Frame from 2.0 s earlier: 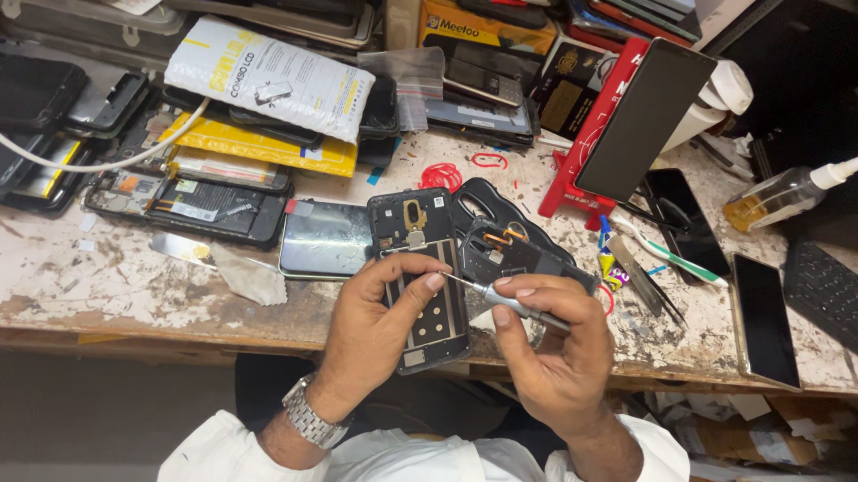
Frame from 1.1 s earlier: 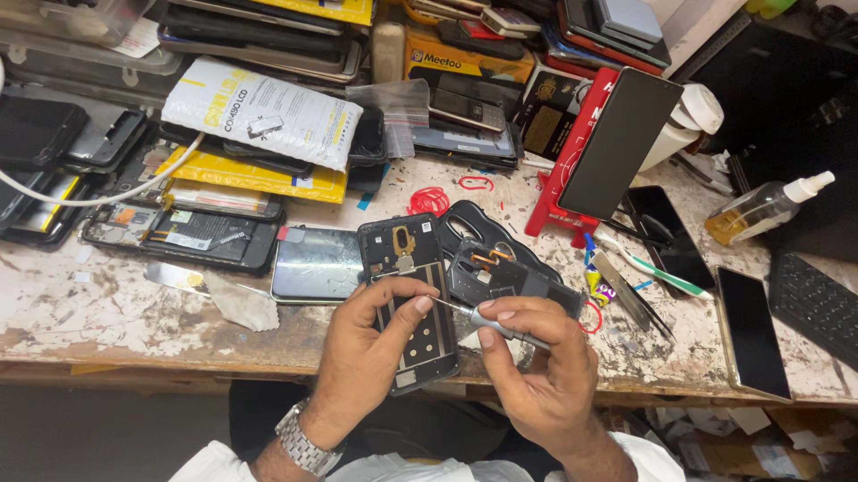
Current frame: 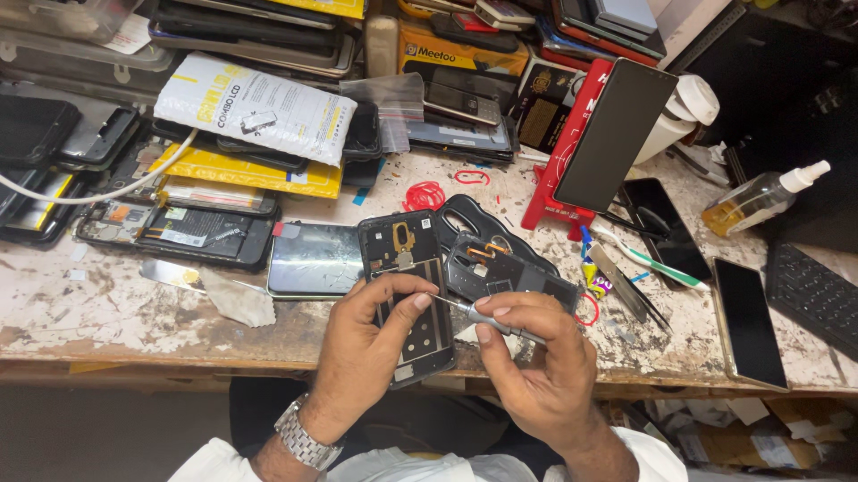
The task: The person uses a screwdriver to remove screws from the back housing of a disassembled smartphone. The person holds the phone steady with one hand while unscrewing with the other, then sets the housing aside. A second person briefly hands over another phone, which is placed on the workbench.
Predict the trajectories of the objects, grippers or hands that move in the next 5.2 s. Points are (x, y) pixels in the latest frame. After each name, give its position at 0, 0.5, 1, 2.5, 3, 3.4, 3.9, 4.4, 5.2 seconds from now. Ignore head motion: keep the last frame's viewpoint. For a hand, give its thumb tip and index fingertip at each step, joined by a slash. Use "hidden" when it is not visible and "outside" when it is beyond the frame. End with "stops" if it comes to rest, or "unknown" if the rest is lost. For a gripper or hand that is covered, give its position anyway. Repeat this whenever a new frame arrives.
disassembled black smartphone: (408, 297) (406, 298) (414, 305) (410, 307) (410, 309) (408, 311) stops
silver precision screwdriver: (485, 317) (491, 316) (504, 292) (469, 246) (452, 245) hidden hidden hidden hidden
left hand: (424, 301)/(429, 293) (422, 299)/(429, 290) (428, 306)/(433, 300) (423, 313)/(428, 307) (423, 314)/(428, 308) (417, 316)/(425, 310) stops
right hand: (483, 329)/(505, 314) (490, 331)/(514, 312) (503, 304)/(526, 290) (469, 255)/(483, 242) (463, 261)/(468, 245) (445, 256)/(433, 233) (439, 226)/(444, 200) (427, 245)/(432, 218) (433, 237)/(457, 212)

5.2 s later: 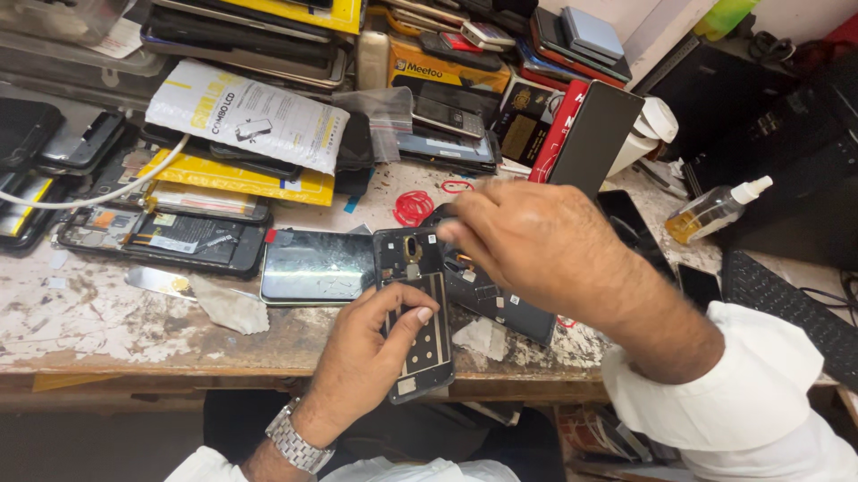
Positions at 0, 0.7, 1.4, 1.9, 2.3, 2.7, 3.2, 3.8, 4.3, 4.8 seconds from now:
silver precision screwdriver: hidden hidden hidden hidden hidden (513, 289) (501, 311) stops
left hand: (423, 313)/(427, 308) (422, 315)/(427, 310) (424, 318)/(429, 312) (424, 316)/(428, 309) (425, 314)/(430, 309) (424, 299)/(426, 296) (429, 299)/(434, 295) (432, 305)/(434, 300) (430, 300)/(434, 296) (435, 294)/(441, 291)
right hand: (448, 236)/(469, 213) (449, 253)/(432, 233) (453, 237)/(449, 212) (453, 258)/(443, 216) (452, 243)/(436, 212) (521, 295)/(527, 276) (506, 327)/(519, 308) (500, 328)/(513, 313) (503, 329)/(513, 313) (501, 317)/(516, 299)

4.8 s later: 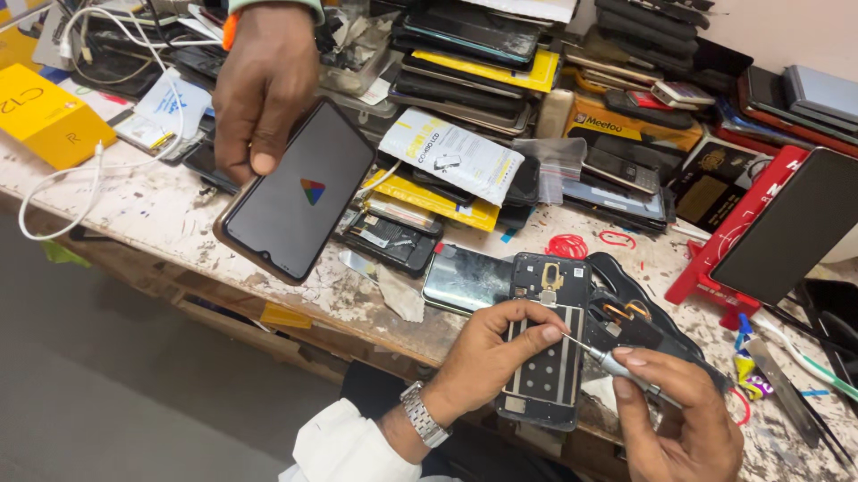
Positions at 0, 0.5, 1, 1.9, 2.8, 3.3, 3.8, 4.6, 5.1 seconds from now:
disassembled black smartphone: (544, 340) (529, 311) (517, 297) (515, 295) (517, 294) (514, 289) stops
silver precision screwdriver: (615, 366) (665, 378) (632, 400) (568, 391) hidden hidden hidden hidden hidden
left hand: (555, 333)/(561, 332) (539, 328)/(532, 273) (531, 329)/(518, 260) (528, 324)/(520, 258) (523, 318)/(519, 252) stops
right hand: (621, 377)/(642, 361) (670, 399)/(703, 386) (637, 419)/(655, 403) (575, 415)/(584, 401) (562, 402)/(559, 368) (562, 399)/(552, 363) (565, 400)/(546, 360) (550, 401)/(535, 367) (562, 403)/(557, 369)

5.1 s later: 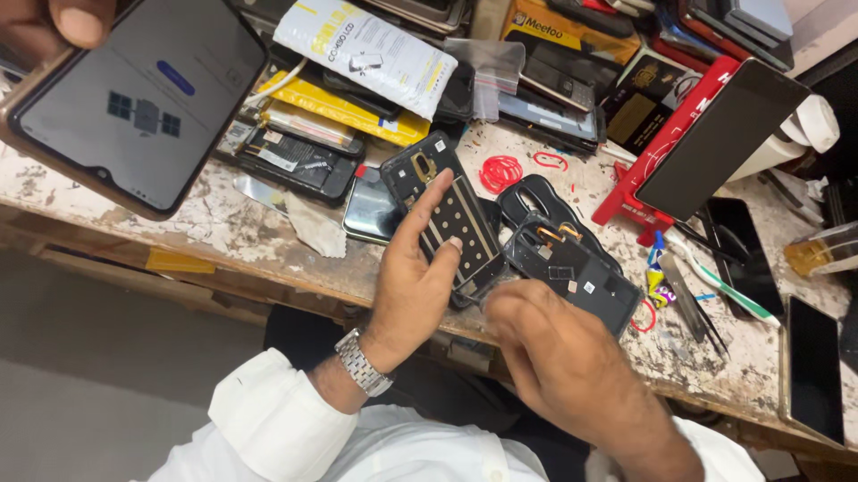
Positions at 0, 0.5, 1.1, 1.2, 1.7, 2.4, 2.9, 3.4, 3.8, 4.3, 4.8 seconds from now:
disassembled black smartphone: (445, 218) (439, 221) (451, 233) (454, 237) (456, 243) (468, 247) (471, 260) (471, 257) (471, 256) (472, 254) (480, 275)
silver precision screwdriver: hidden (495, 321) (686, 334) (679, 333) (671, 337) hidden hidden hidden hidden hidden hidden
left hand: (457, 245)/(447, 174) (456, 252)/(439, 179) (469, 253)/(452, 190) (472, 255)/(458, 192) (468, 262)/(462, 203) (474, 256)/(481, 204) (469, 249)/(474, 236) (470, 248)/(475, 233) (474, 246)/(478, 236) (470, 247)/(469, 218) (478, 240)/(482, 214)
right hand: (497, 336)/(495, 304) (504, 349)/(515, 336) (683, 342)/(707, 339) (675, 340)/(699, 337) (693, 337)/(721, 325) (550, 232)/(545, 158) (301, 134)/(242, 39) (287, 122)/(220, 30) (290, 117)/(224, 32) (307, 107)/(244, 10) (394, 121)/(350, 63)

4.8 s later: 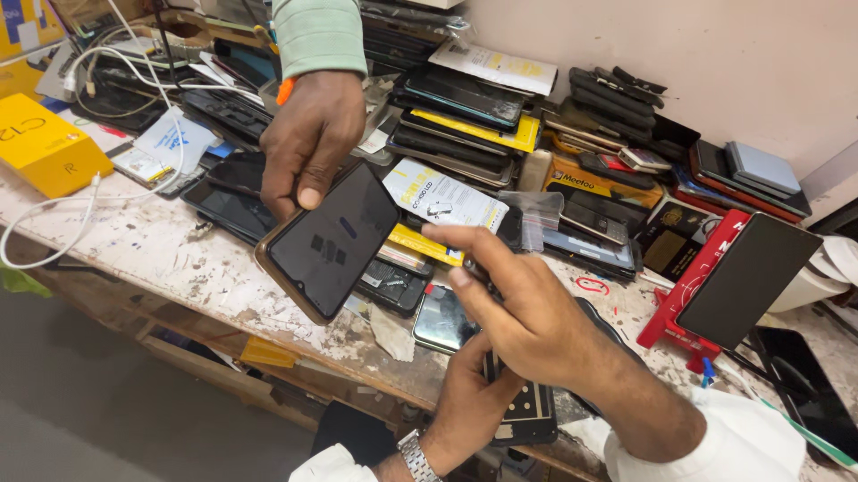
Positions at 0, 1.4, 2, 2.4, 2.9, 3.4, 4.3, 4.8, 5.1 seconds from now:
disassembled black smartphone: (526, 399) (507, 360) (508, 363) (505, 359) stops
left hand: (524, 366)/(527, 342) (514, 371)/(513, 323) (518, 379)/(515, 329) (516, 376)/(513, 326) stops

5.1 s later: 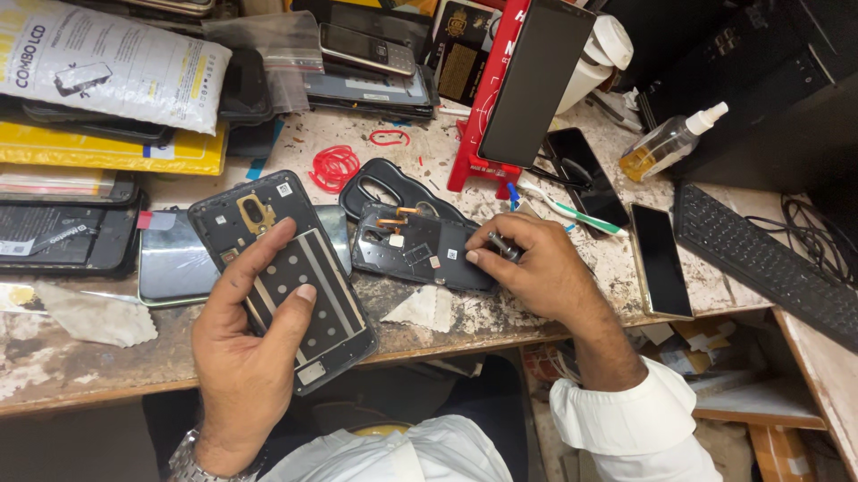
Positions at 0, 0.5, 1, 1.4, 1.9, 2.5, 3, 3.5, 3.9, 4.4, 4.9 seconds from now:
silver precision screwdriver: (503, 246) (503, 241) (517, 240) (484, 285) (485, 291) (513, 253) (507, 249) (508, 251) (515, 248) (520, 246) (514, 242)
left hand: (306, 293)/(283, 231) (305, 295)/(281, 231) (306, 292)/(283, 230) (308, 293)/(284, 230) (309, 295)/(285, 232) (309, 296)/(285, 233) (301, 292)/(275, 228) (295, 295)/(263, 229) stops
right hand: (474, 257)/(476, 247) (477, 249)/(473, 239) (488, 242)/(481, 227) (458, 300)/(458, 268) (462, 299)/(468, 287) (485, 252)/(487, 248) (485, 251)/(479, 242) (487, 252)/(478, 244) (485, 253)/(477, 238) (494, 249)/(485, 244) (484, 249)/(473, 232)

